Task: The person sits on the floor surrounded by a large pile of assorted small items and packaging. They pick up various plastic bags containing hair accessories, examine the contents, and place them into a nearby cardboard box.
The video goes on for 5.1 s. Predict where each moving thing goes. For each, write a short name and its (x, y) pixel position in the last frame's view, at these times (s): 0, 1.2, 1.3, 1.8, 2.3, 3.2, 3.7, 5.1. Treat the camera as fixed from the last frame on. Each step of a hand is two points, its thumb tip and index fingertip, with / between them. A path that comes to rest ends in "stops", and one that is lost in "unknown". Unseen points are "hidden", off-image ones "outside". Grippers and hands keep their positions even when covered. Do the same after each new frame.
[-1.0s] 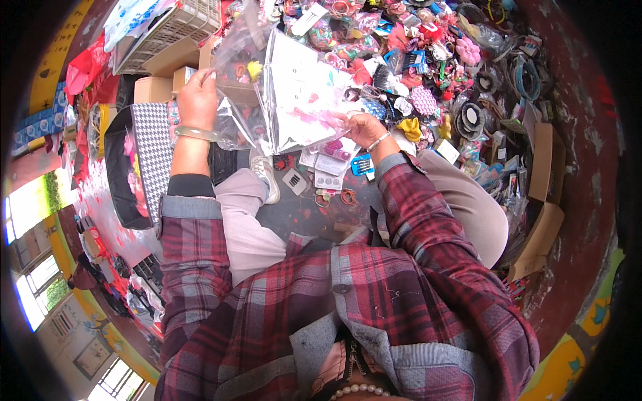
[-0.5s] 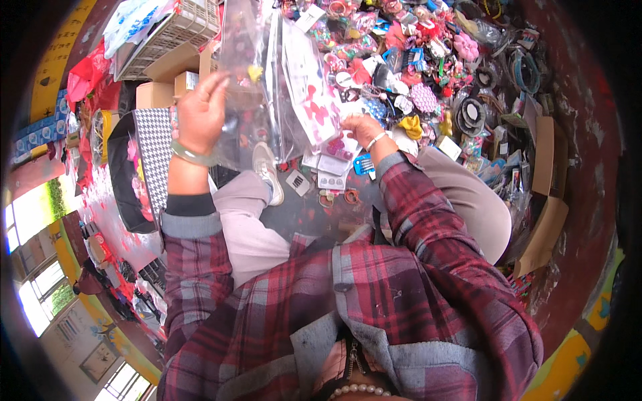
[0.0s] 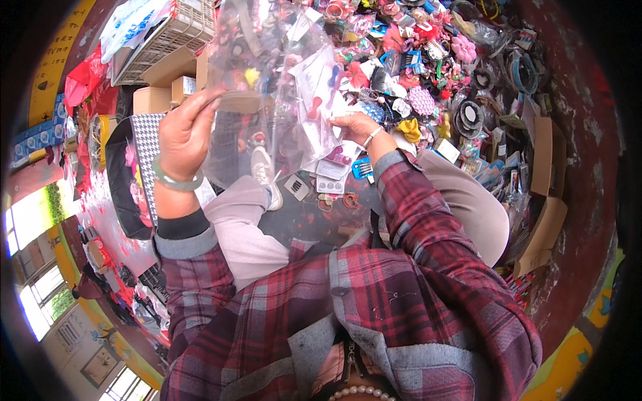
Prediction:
clear plastic bag: (266, 100) (261, 113) (260, 109) (266, 108) (267, 108) (237, 121) (247, 73) (499, 215)
bunch of white cards with pink hair clips: (319, 98) (322, 115) (321, 115) (322, 115) (335, 128) stops
left hand: (213, 104)/(219, 92) (209, 98)/(210, 90) (209, 98)/(210, 89) (198, 106)/(200, 96) (203, 108)/(206, 98) (198, 115)/(202, 105) (142, 125)/(147, 110) (502, 201)/(527, 201)
right hand: (332, 119)/(330, 119) (340, 108)/(339, 112) (336, 108)/(337, 113) (350, 112)/(343, 90) (359, 86)/(348, 92) (333, 128)/(325, 114) (385, 28)/(382, 22) (510, 236)/(511, 217)

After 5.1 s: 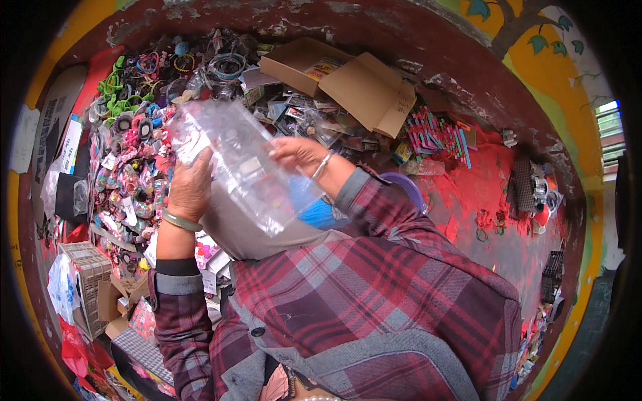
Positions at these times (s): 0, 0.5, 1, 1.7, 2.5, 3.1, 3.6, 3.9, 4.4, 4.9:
clear plastic bag: (241, 165) (399, 74) (397, 93) stops
shallow cardboard box with open lid: (336, 82) (336, 82) (336, 82) (333, 76) (305, 97) (299, 96) stops
yellow and blue name-tag game packet: (321, 70) (321, 70) (321, 70) (321, 70) (321, 70) (291, 96) (276, 54) (156, 112) (89, 335) (95, 336)
left hand: (207, 169)/(213, 146) (166, 240)/(164, 229) (163, 265)/(161, 257) (168, 276)/(167, 272) (185, 281)/(183, 276) (188, 283)/(187, 278) (188, 277)/(187, 272) (171, 266)/(169, 260) (89, 306)/(85, 298) (98, 315)/(97, 311)
right hand: (273, 154)/(264, 147) (417, 78)/(415, 79) (409, 109)/(406, 110) (293, 99)/(299, 84) (292, 128)/(295, 127) (291, 107)/(313, 106) (285, 73)/(285, 67) (184, 105)/(181, 106) (116, 280)/(117, 280) (137, 285)/(136, 283)

